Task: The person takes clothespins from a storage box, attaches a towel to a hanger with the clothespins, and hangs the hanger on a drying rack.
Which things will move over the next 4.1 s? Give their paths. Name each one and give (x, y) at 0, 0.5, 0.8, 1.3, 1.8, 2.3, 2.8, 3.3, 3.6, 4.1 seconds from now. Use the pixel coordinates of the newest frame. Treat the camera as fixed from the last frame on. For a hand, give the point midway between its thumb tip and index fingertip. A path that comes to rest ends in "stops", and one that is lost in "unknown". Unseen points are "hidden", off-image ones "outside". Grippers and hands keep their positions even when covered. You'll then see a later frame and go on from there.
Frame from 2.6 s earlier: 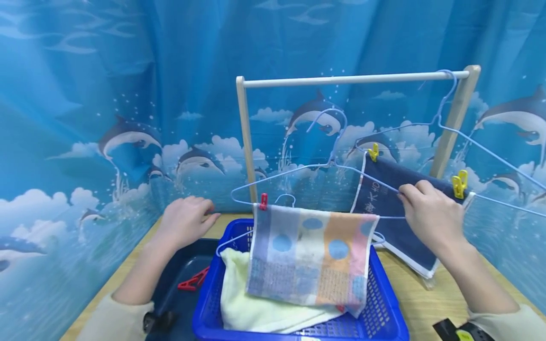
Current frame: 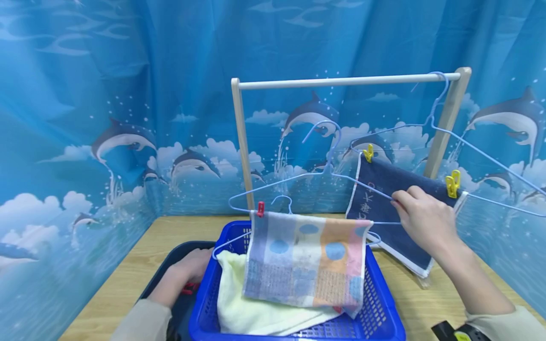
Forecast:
yellow clothespin: hidden hidden hidden (206, 250) (201, 242) (201, 234) (200, 234) (200, 233) (204, 231) (221, 226)

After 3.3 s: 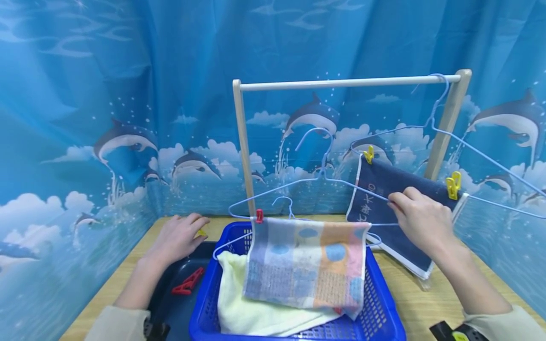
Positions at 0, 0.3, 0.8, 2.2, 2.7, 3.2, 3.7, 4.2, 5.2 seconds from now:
yellow clothespin: (200, 234) (205, 232) (222, 227) (301, 219) (330, 217) (351, 213) (361, 214) stops
red clothespin: (259, 216) (260, 217) (260, 216) hidden (260, 208) (262, 205) stops
left hand: (206, 231) (210, 229) (228, 226) (309, 219) (336, 219) (361, 217) (367, 217) stops

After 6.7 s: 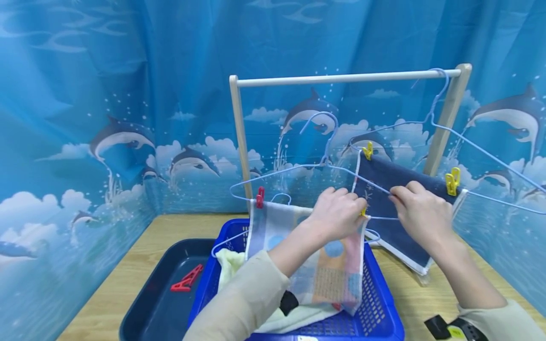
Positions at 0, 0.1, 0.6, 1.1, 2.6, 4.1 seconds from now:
yellow clothespin: (363, 212) (365, 212) (365, 210) (373, 209) (401, 202) (432, 175)
patterned dotted towel: (307, 260) (307, 259) (307, 257) (310, 255) (329, 242) (357, 217)
light blue wire hanger: (324, 164) (326, 162) (328, 159) (333, 155) (368, 140) (400, 109)
red clothespin: (260, 197) (261, 195) (261, 193) hidden (291, 174) (323, 143)
left hand: (364, 217) (362, 216) (334, 210) (292, 192) (249, 184) (250, 184)
right hand: (391, 197) (391, 196) (395, 194) (404, 193) (441, 187) (485, 161)

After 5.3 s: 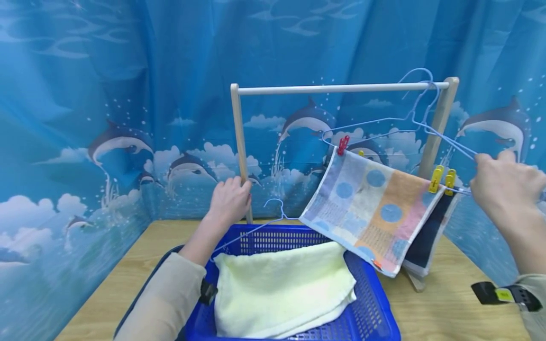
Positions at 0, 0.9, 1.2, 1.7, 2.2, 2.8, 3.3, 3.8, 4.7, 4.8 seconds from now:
yellow clothespin: (436, 179) (435, 176) (435, 176) (446, 175) (454, 175) (441, 182) (430, 179) (422, 177) (414, 187) (414, 187)
patterned dotted towel: (369, 208) (372, 206) (372, 207) (382, 203) (389, 205) (387, 212) (381, 212) (373, 208) (363, 204) (363, 204)
light blue wire hanger: (410, 117) (405, 118) (406, 119) (420, 114) (424, 115) (404, 128) (389, 130) (384, 128) (390, 131) (390, 130)
red clothespin: (342, 145) (342, 147) (342, 147) (352, 141) (357, 144) (344, 158) (338, 160) (335, 154) (337, 148) (337, 149)
right hand: (485, 173) (482, 168) (482, 168) (498, 170) (506, 175) (491, 178) (472, 175) (460, 173) (452, 190) (452, 190)

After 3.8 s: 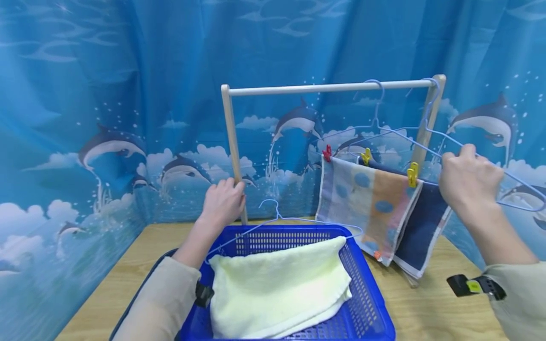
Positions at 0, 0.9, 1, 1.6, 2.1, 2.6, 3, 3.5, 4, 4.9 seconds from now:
yellow clothespin: (413, 174) (406, 184) (406, 183) (410, 185) (412, 188) (415, 184) stops
light blue wire hanger: (375, 126) (381, 129) (381, 128) (386, 128) stops
left hand: (243, 191) (243, 191) (242, 190) (243, 190) (239, 193) (234, 213) (221, 251) (209, 278) (209, 283) (208, 286)
right hand: (449, 169) (442, 186) (442, 186) (446, 186) (423, 169) (361, 203) (345, 211) (336, 217) (331, 220) (335, 224)

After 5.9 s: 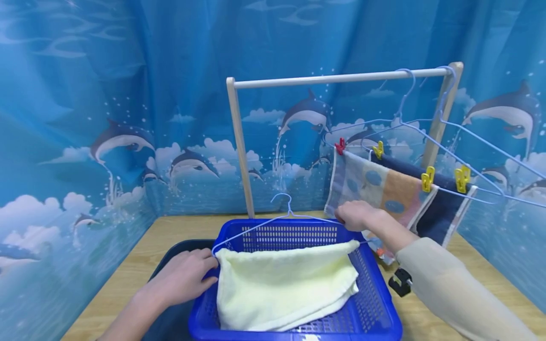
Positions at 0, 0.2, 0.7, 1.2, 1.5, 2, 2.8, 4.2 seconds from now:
pale yellow towel: (285, 285) (285, 285) (285, 285) (285, 285) (285, 285) (283, 287) (282, 279) (285, 257)
light blue wire hanger: (290, 214) (290, 214) (290, 209) (291, 205) (292, 205) (292, 201) (304, 196) (318, 177)
left hand: (216, 277) (216, 278) (215, 278) (215, 277) (215, 277) (214, 277) (214, 276) (204, 260)
right hand: (343, 225) (344, 225) (343, 226) (343, 224) (343, 224) (347, 223) (359, 222) (369, 210)

